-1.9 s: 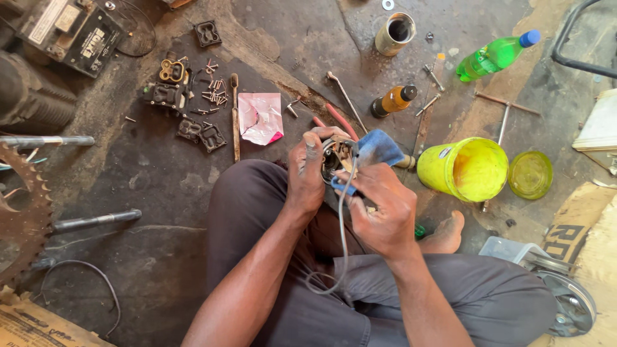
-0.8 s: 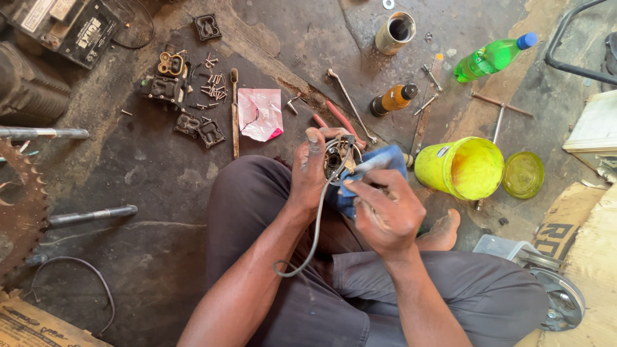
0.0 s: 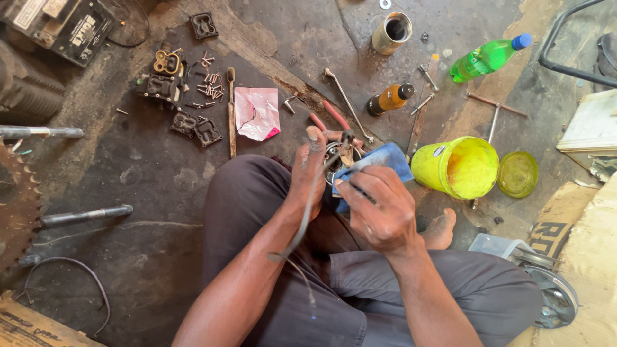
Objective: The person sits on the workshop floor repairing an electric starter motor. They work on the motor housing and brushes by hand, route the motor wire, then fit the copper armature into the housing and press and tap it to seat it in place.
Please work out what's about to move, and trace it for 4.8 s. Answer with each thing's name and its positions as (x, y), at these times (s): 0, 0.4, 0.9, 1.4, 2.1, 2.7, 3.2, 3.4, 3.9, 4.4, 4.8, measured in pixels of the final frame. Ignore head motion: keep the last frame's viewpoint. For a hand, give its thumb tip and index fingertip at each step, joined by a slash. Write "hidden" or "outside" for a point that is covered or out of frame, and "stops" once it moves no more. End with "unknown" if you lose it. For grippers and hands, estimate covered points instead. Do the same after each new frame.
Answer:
round metal motor brush housing with grey wire: (342, 162) (336, 160) (342, 163) (343, 165) (348, 167) (350, 168) (356, 167) (360, 171) (359, 176) (365, 185) (360, 186)
blue denim rag: (376, 168) (366, 166) (349, 131) stops
left hand: (313, 132)/(351, 139) (301, 128)/(343, 136) (313, 134)/(350, 143) (312, 132)/(351, 141) (318, 135)/(354, 145) (321, 135)/(357, 147) (331, 139)/(360, 151) (335, 145)/(359, 155) (339, 151)/(363, 159) (342, 163)/(373, 175) (340, 161)/(373, 167)
right hand: (352, 193)/(342, 182) (378, 168)/(383, 152) (336, 197)/(337, 173) (344, 195)/(352, 185) (358, 205)/(340, 175) (356, 206)/(339, 183) (342, 186)/(344, 175) (345, 187)/(347, 174) (347, 192)/(349, 180) (356, 191)/(361, 192) (362, 191)/(369, 183)

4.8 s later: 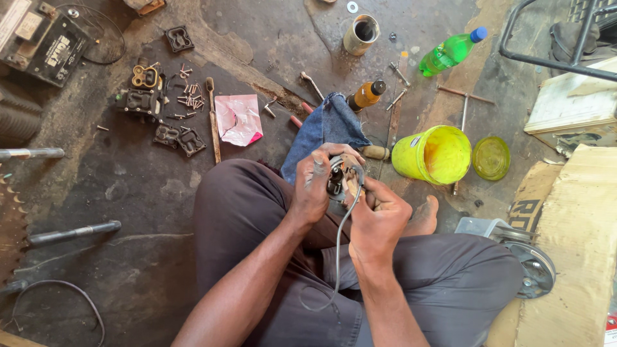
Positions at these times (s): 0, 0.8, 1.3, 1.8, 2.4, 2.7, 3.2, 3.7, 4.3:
left hand: (321, 157)/(354, 161) (327, 165)/(350, 154) (300, 152)/(342, 147) (304, 149)/(345, 149) (310, 151)/(348, 154) (315, 150)/(352, 160) (315, 150)/(355, 158) (319, 151)/(358, 158) (320, 151)/(358, 157)
right hand: (346, 184)/(352, 176) (348, 182)/(353, 173) (353, 209)/(360, 188) (349, 192)/(354, 180) (350, 187)/(356, 175) (348, 190)/(357, 197) (342, 188)/(352, 185) (352, 191)/(357, 195) (353, 197)/(358, 194)

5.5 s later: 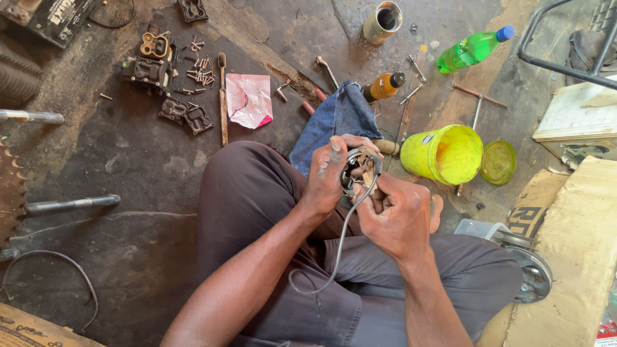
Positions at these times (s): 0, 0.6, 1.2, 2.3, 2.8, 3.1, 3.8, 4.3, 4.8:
round metal motor brush housing with grey wire: (361, 173) (364, 174) (363, 174) (358, 174) (365, 176) (353, 194) (319, 206) (323, 212) (328, 219)
left hand: (336, 141)/(371, 151) (339, 143)/(372, 151) (338, 142)/(371, 152) (333, 142)/(368, 153) (340, 148)/(371, 156) (345, 174)/(355, 170) (307, 222)/(317, 204) (314, 230)/(324, 214) (317, 248)/(325, 224)
right hand: (359, 186)/(371, 191) (364, 184)/(369, 182) (364, 187)/(366, 184) (349, 204)/(365, 203) (362, 202)/(364, 182) (355, 218)/(352, 198) (322, 230)/(319, 208) (323, 232)/(326, 216) (354, 224)/(362, 200)

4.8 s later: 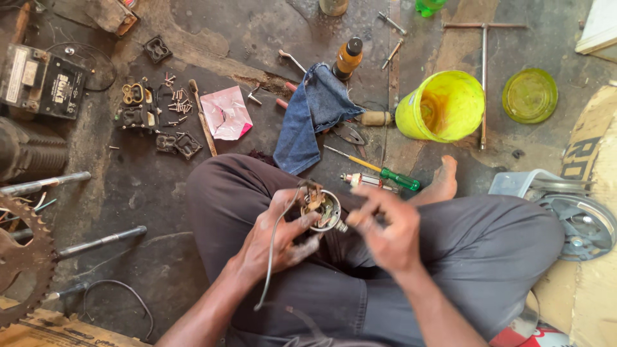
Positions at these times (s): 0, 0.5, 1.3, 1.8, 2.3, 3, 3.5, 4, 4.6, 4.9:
round metal motor brush housing with grey wire: (321, 209) (285, 218) (325, 197) (356, 200) (449, 237) (449, 236) (450, 237) (456, 236) (466, 233) (465, 226)
copper-wound motor armature: (367, 182) (367, 182) (367, 182) (390, 161) (520, 258) (501, 239) (518, 274) (509, 258) (488, 243) (487, 235)
left hand: (317, 240)/(317, 215) (288, 245)/(281, 224) (324, 227)/(322, 204) (354, 231)/(352, 206) (433, 261)/(452, 230) (422, 254)/(451, 236) (409, 265)/(448, 239) (414, 252)/(454, 235) (443, 250)/(468, 238) (439, 245)/(470, 228)
right hand: (348, 208)/(350, 183) (303, 141)/(304, 142) (376, 186)/(369, 158) (392, 174)/(399, 164) (463, 257)/(487, 243) (457, 248)/(483, 235) (496, 309)/(504, 257) (499, 294)/(526, 258) (492, 288)/(503, 242) (494, 274)/(522, 235)

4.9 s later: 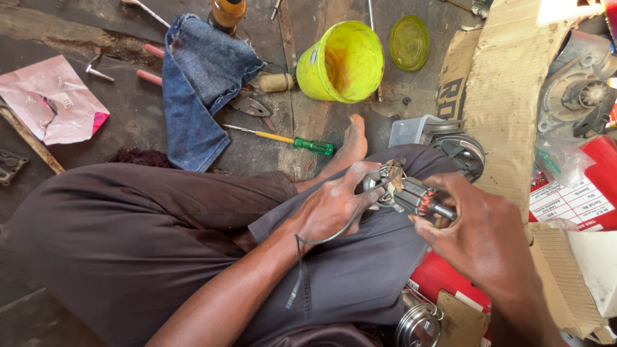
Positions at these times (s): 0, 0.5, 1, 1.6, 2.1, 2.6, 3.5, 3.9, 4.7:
copper-wound motor armature: (415, 198) (418, 205) (418, 201) (420, 201) (380, 302) (345, 312) stops
left hand: (365, 207)/(389, 186) (377, 209)/(382, 196) (367, 210)/(385, 194) (361, 211)/(381, 187) (368, 194)/(380, 166) (352, 201)/(370, 180) (361, 198)/(379, 178) (356, 207)/(376, 188) (348, 212)/(380, 194)
right hand: (414, 222)/(430, 182) (423, 233)/(425, 188) (423, 228)/(427, 183) (422, 224)/(435, 182) (378, 320)/(394, 291) (351, 334)/(367, 311) (380, 209)/(380, 191) (378, 208)/(379, 188) (377, 213)/(389, 187)

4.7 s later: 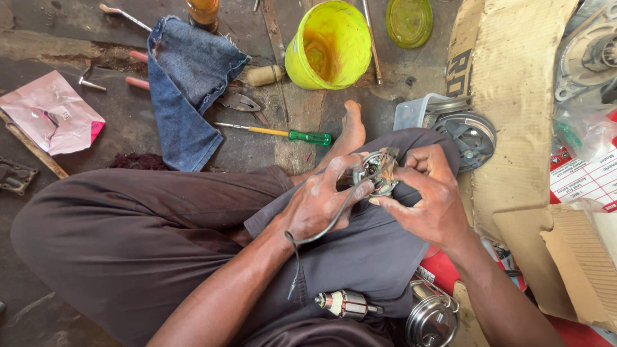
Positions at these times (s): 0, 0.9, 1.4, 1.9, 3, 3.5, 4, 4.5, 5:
round metal motor brush housing with grey wire: (377, 173) (368, 168) (366, 172) (364, 175) (385, 175) (386, 165) (383, 161) (379, 162) (377, 165)
copper-wound motor armature: (348, 305) (348, 305) (348, 305) (348, 305) (348, 305) (348, 305) (350, 305) (440, 264) (422, 192)
left hand: (348, 202)/(376, 183) (353, 197)/(375, 175) (343, 204)/(365, 183) (338, 203)/(360, 189) (364, 209)/(383, 187) (362, 200)/(382, 179) (366, 182)/(379, 173) (354, 186)/(375, 175) (351, 198)/(371, 179)
right hand: (379, 203)/(389, 175) (377, 196)/(372, 167) (372, 199)/(373, 172) (377, 202)/(386, 172) (177, 122)/(181, 116) (286, 115)/(260, 78) (359, 327)/(358, 287) (428, 281)/(449, 244) (425, 213)/(441, 176)

